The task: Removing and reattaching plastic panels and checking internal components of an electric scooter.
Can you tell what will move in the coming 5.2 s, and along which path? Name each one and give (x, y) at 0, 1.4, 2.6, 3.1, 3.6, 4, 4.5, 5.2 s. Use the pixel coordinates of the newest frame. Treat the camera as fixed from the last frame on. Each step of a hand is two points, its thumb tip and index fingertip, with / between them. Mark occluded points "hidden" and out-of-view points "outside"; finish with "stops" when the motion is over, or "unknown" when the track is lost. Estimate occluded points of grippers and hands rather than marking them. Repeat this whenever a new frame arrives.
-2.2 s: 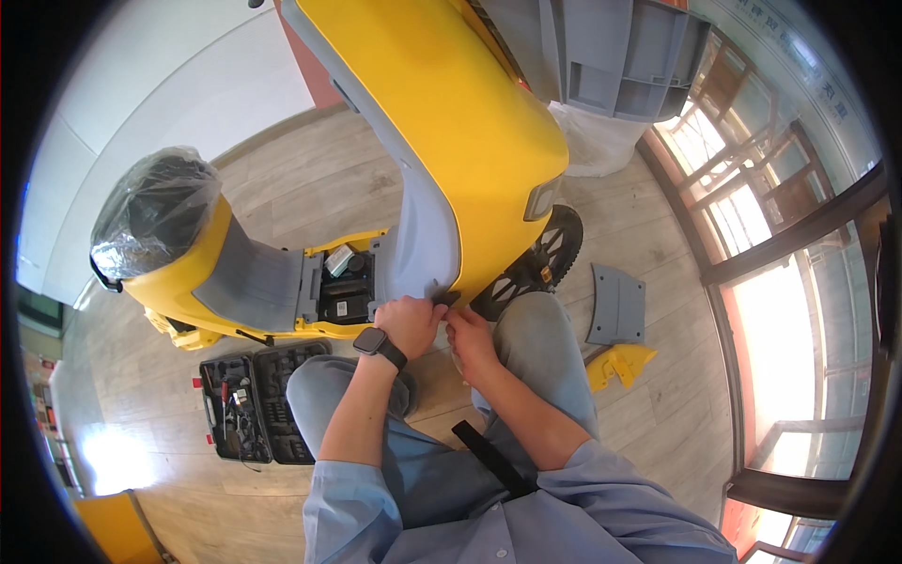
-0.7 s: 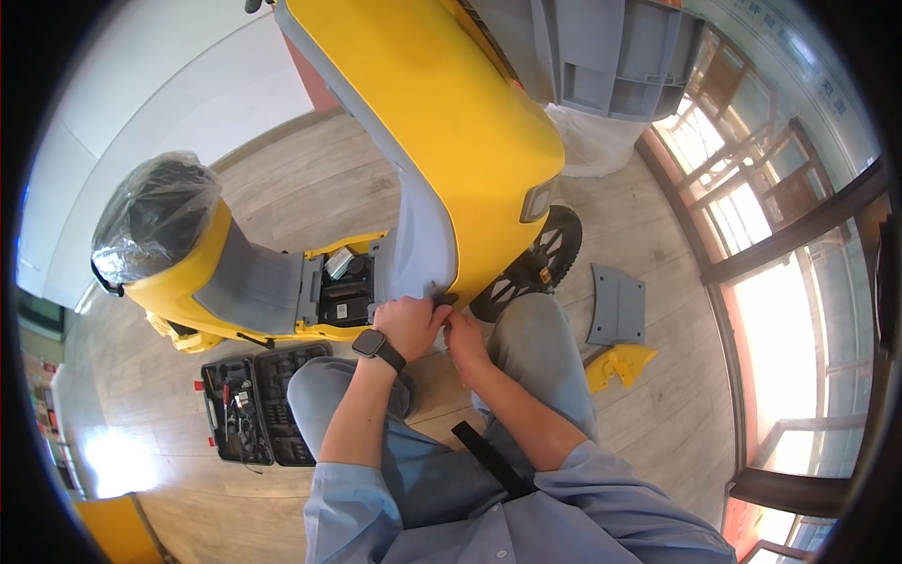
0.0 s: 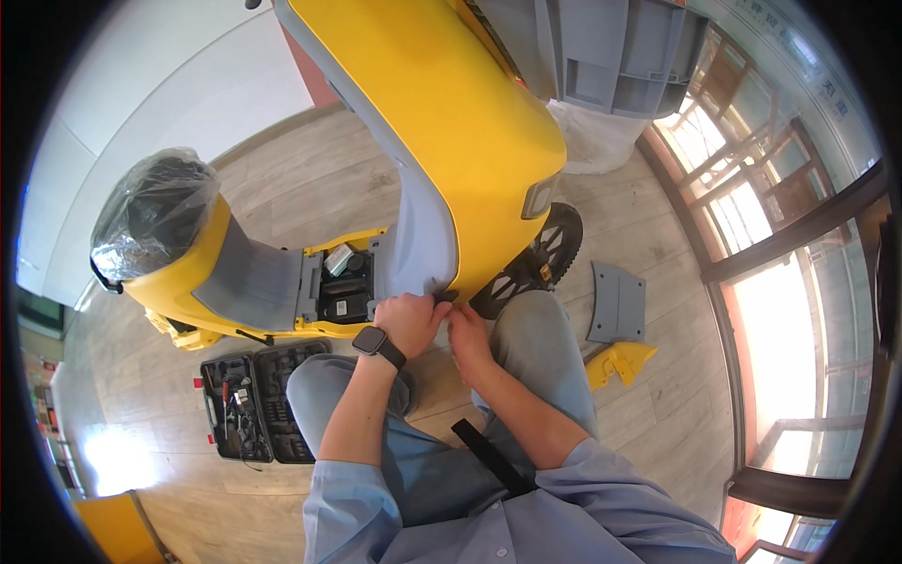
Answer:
left hand: (445, 305)/(423, 316) (442, 305)/(442, 296) (437, 306)/(438, 295) (438, 306)/(437, 296) (439, 305)/(437, 295) (439, 303)/(432, 294) (440, 302)/(431, 297) (434, 305)/(441, 307)

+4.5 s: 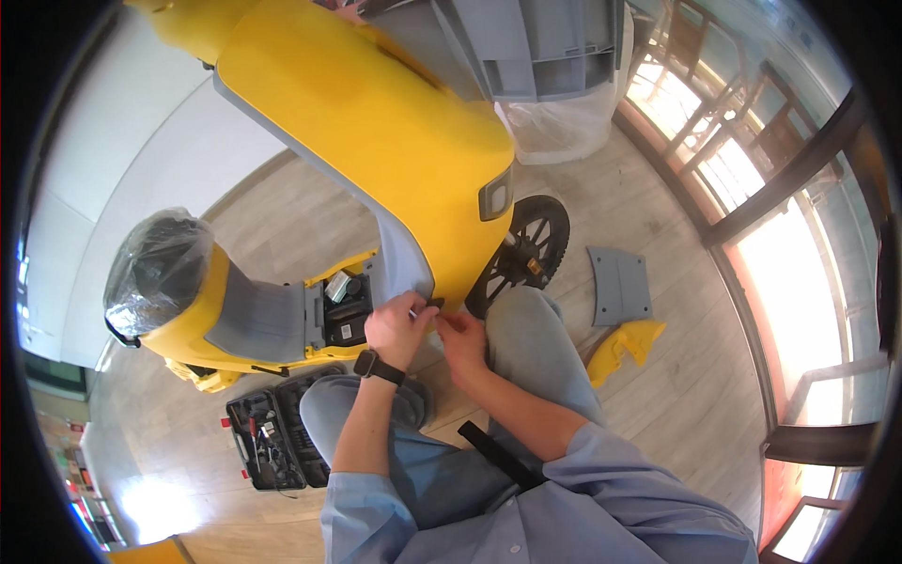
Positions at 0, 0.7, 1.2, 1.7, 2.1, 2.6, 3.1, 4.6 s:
small black plastic plate: (434, 303) (425, 304) (425, 307) (432, 309) (436, 312) (436, 311) (439, 309) (404, 306)
left hand: (431, 312)/(422, 308) (429, 315)/(437, 316) (425, 317)/(433, 321) (433, 318)/(440, 318) (438, 320)/(444, 319) (442, 319)/(449, 315) (446, 315)/(449, 314) (397, 304)/(387, 295)
right hand: (438, 318)/(438, 319) (441, 321)/(442, 316) (434, 325)/(436, 326) (449, 324)/(448, 322) (450, 331)/(453, 326) (451, 328)/(454, 323) (450, 324)/(460, 322) (421, 327)/(423, 324)

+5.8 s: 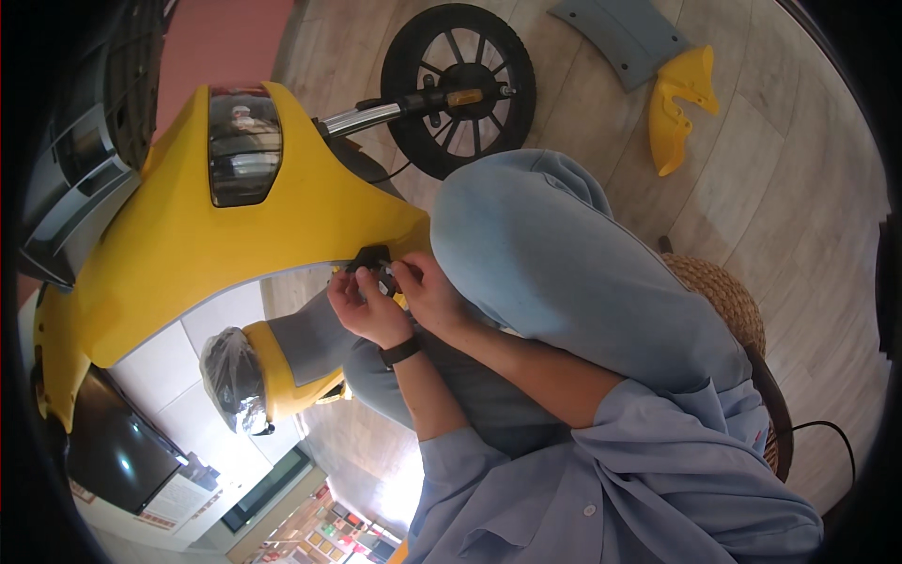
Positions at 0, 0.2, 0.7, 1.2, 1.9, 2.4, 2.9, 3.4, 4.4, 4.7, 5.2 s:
small black plastic plate: (369, 262) (370, 262) (371, 258) (372, 257) (370, 258) (378, 254) (387, 250) stops
left hand: (361, 271)/(346, 270) (361, 271)/(347, 269) (369, 272)/(360, 270) (379, 267)/(394, 257) (373, 270)/(385, 258) (380, 263)/(391, 251) (393, 257)/(400, 249) (395, 254)/(406, 246) stops
right hand: (395, 265)/(396, 266) (395, 265)/(396, 267) (392, 273)/(391, 264) (395, 274)/(398, 267) (385, 267)/(388, 268) (390, 269)/(396, 265) (411, 255)/(413, 263) (404, 259)/(411, 254) (401, 253)/(409, 253) (404, 262)/(410, 258) (404, 261)/(405, 255)

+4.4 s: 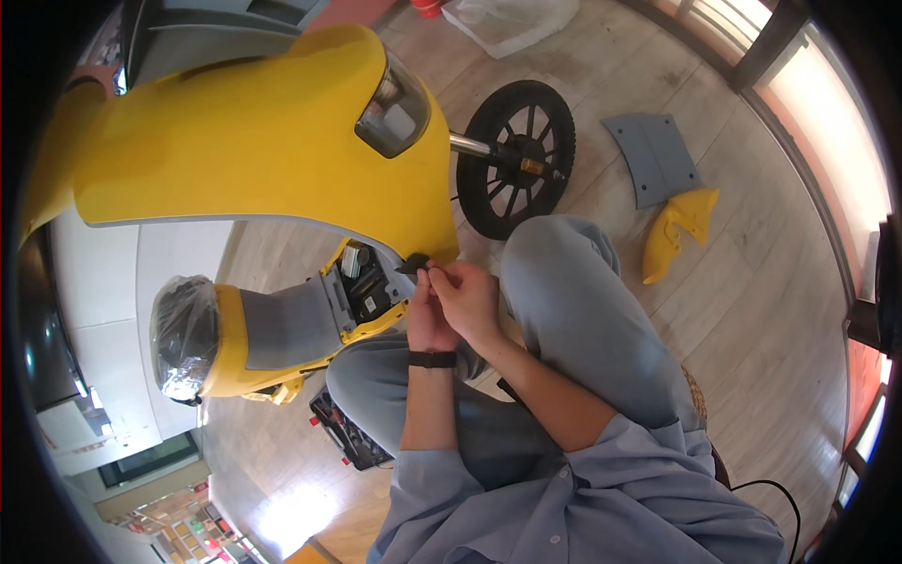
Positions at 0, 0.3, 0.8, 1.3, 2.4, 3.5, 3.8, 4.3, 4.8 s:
small black plastic plate: (413, 264) (415, 262) (418, 262) (416, 265) (406, 262) (409, 268) (413, 271) (392, 316) (347, 434)
left hand: (421, 271)/(433, 265) (420, 269)/(431, 266) (424, 271)/(434, 264) (424, 272)/(434, 264) (410, 272)/(397, 272) (412, 277)/(392, 269) (413, 283)/(393, 273) (384, 331)/(366, 306) (352, 449)/(328, 432)
right hand: (434, 272)/(437, 276) (434, 281)/(438, 280) (438, 280)/(441, 275) (438, 270)/(445, 272) (430, 277)/(434, 279) (437, 276)/(441, 274) (438, 280)/(441, 279) (458, 262)/(452, 285) (520, 236)/(531, 253)

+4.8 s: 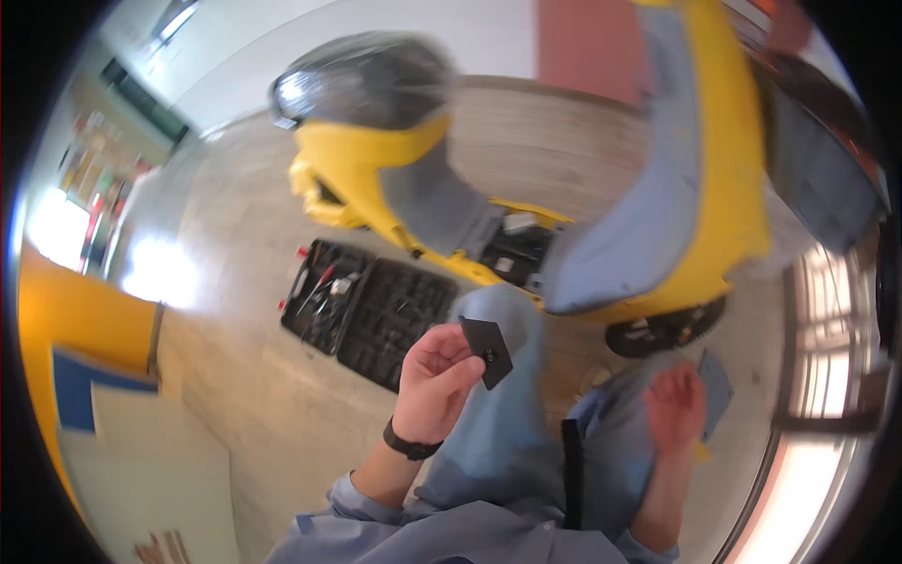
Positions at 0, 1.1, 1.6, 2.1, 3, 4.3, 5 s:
small metal screw: hidden hidden hidden (669, 320) (579, 325) hidden hidden
left hand: (471, 366)/(466, 330) (382, 364)/(377, 364) (394, 374)/(393, 376) (501, 322)/(505, 329) (572, 322)/(569, 328) (624, 321)/(636, 333) (624, 321)/(636, 332)
right hand: (693, 372)/(686, 384) (744, 358)/(741, 367) (701, 353)/(695, 344) (674, 316)/(670, 342) (571, 318)/(580, 339) (560, 298)/(572, 302) (555, 300)/(560, 298)

